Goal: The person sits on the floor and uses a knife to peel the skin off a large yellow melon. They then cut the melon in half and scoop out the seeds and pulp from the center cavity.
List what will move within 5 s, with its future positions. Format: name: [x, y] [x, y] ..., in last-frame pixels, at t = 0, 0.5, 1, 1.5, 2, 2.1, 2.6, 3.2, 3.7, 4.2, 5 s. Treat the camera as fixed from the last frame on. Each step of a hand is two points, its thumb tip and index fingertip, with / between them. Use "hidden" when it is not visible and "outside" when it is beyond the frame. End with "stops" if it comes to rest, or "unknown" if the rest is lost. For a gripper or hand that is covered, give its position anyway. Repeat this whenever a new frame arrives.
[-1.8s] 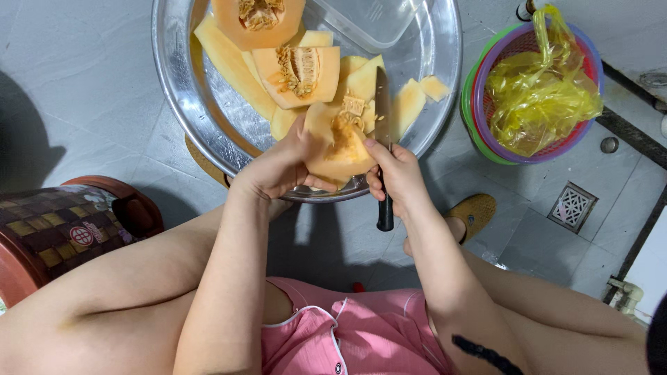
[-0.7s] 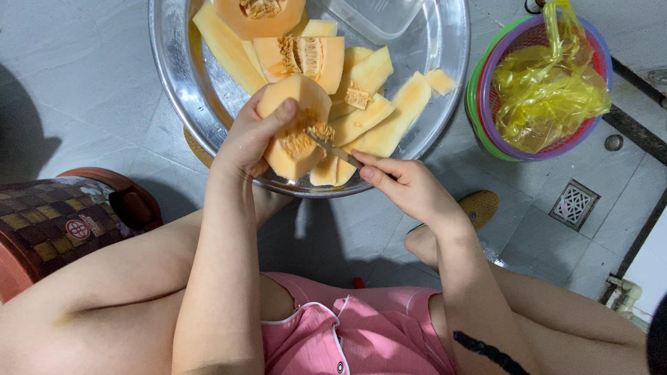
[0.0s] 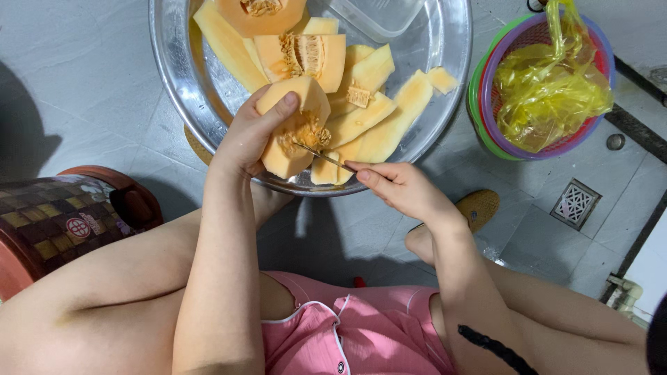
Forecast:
black-handled kitchen knife: [346, 168] [340, 171] [348, 166] [350, 166] [356, 162] [354, 154] [357, 159] [347, 155] [352, 154] [366, 148] [359, 153]
peeled orange melon wedge: [294, 126] [295, 127] [299, 129] [295, 127] [303, 125] [305, 123] [311, 130] [311, 132] [314, 132] [317, 132] [316, 138]
left hand: [289, 96]/[294, 85] [289, 96]/[298, 89] [293, 97]/[300, 91] [290, 96]/[299, 93] [286, 93]/[305, 96] [288, 92]/[308, 98] [296, 98]/[314, 107] [294, 97]/[317, 110] [296, 100]/[321, 115] [298, 102]/[323, 115] [300, 106]/[321, 109]
right hand: [362, 174]/[347, 167] [362, 173]/[376, 203] [360, 167]/[370, 197] [359, 177]/[350, 164] [359, 173]/[360, 149] [360, 166]/[359, 145] [368, 169]/[362, 153] [357, 169]/[355, 146] [362, 168]/[359, 148] [371, 158]/[362, 144] [373, 149]/[364, 161]

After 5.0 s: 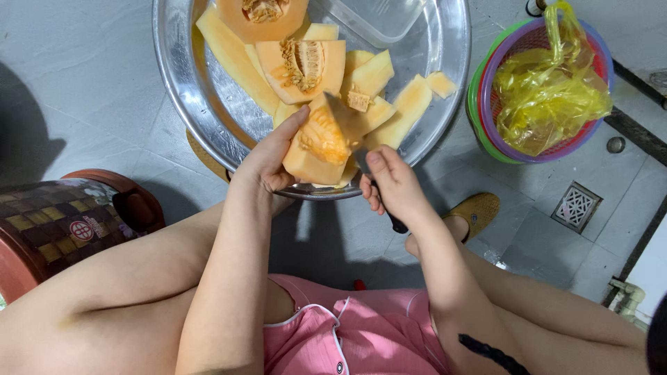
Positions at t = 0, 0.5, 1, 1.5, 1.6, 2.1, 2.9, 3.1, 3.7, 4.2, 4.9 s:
black-handled kitchen knife: [361, 156] [372, 152] [355, 164] [358, 152] [369, 150] [364, 140] [384, 133] [382, 123] [368, 129] [384, 109] [378, 104]
peeled orange melon wedge: [318, 141] [313, 136] [306, 127] [307, 125] [305, 125] [309, 134] [307, 142] [319, 154] [303, 134] [306, 132] [308, 120]
left hand: [303, 109]/[324, 113] [293, 104]/[317, 107] [281, 96]/[307, 96] [281, 96]/[311, 98] [280, 95]/[309, 98] [286, 101]/[312, 101] [294, 112]/[322, 116] [308, 120]/[331, 127] [287, 106]/[321, 110] [283, 103]/[314, 105] [276, 95]/[311, 96]
right hand: [374, 152]/[366, 164] [385, 145]/[374, 161] [374, 171]/[371, 181] [381, 160]/[376, 174] [383, 151]/[378, 164] [370, 150]/[370, 151] [371, 135]/[358, 140] [359, 132]/[359, 141] [360, 140]/[357, 147] [368, 104]/[366, 128] [365, 124]/[368, 120]

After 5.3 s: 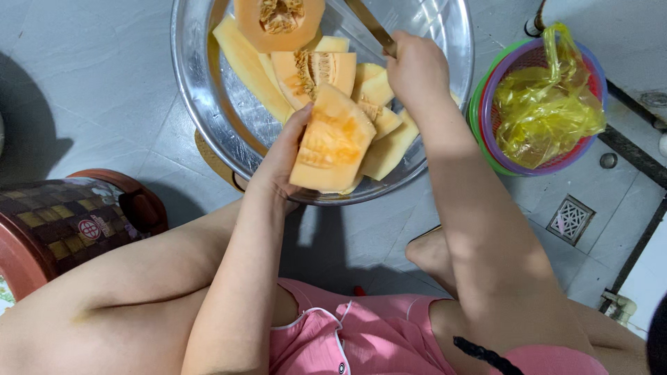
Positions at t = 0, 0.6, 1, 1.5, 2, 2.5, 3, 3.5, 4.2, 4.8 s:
black-handled kitchen knife: [386, 42] [438, 85] [447, 134] [376, 130] [407, 120] [388, 126] [404, 130] [369, 160] [356, 156] [355, 156]
peeled orange melon wedge: [332, 140] [350, 153] [346, 141] [341, 125] [306, 117] [312, 117] [319, 111] [323, 102] [335, 108] [338, 112]
clear plastic container: [394, 15] [415, 39] [416, 44] stops
left hand: [309, 108]/[335, 110] [339, 125]/[353, 126] [335, 126]/[346, 111] [339, 115]/[328, 103] [281, 96]/[305, 80] [277, 89]/[314, 91] [313, 117]/[284, 62] [318, 118]/[286, 55] [316, 100]/[299, 83] [305, 102]/[303, 80]
right hand: [391, 50]/[389, 46] [434, 101]/[435, 92] [407, 145]/[401, 143] [348, 155]/[359, 152] [379, 141]/[380, 135] [372, 142]/[374, 132] [386, 140]/[378, 141] [373, 168]/[364, 137] [363, 167]/[362, 134] [363, 168]/[366, 137]

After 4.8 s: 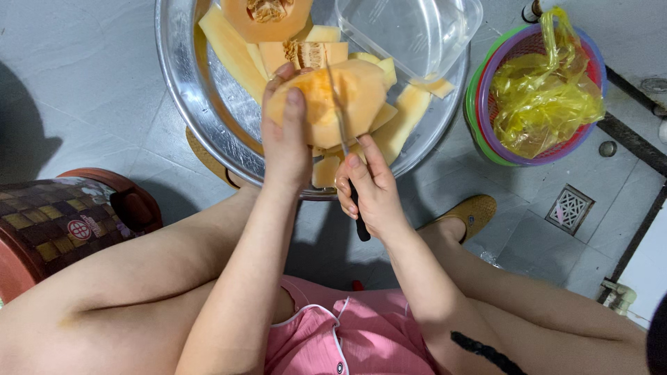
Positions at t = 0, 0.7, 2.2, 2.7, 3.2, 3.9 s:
black-handled kitchen knife: [346, 148] [353, 153] [372, 151] [373, 134] [340, 146] [341, 138]
peeled orange melon wedge: [327, 102] [339, 118] [302, 111] [321, 99] [329, 102] [339, 114]
cut orange melon chunk: hidden hidden [370, 110] [356, 109] stops
left hand: [291, 92]/[291, 68] [306, 99]/[317, 85] [276, 85]/[299, 76] [306, 91]/[310, 87] [310, 94]/[297, 67] [319, 106]/[327, 94]
right hand: [355, 160]/[358, 128] [353, 151]/[351, 134] [384, 142]/[356, 151] [390, 137]/[351, 126] [349, 162]/[347, 130] [352, 153]/[363, 114]

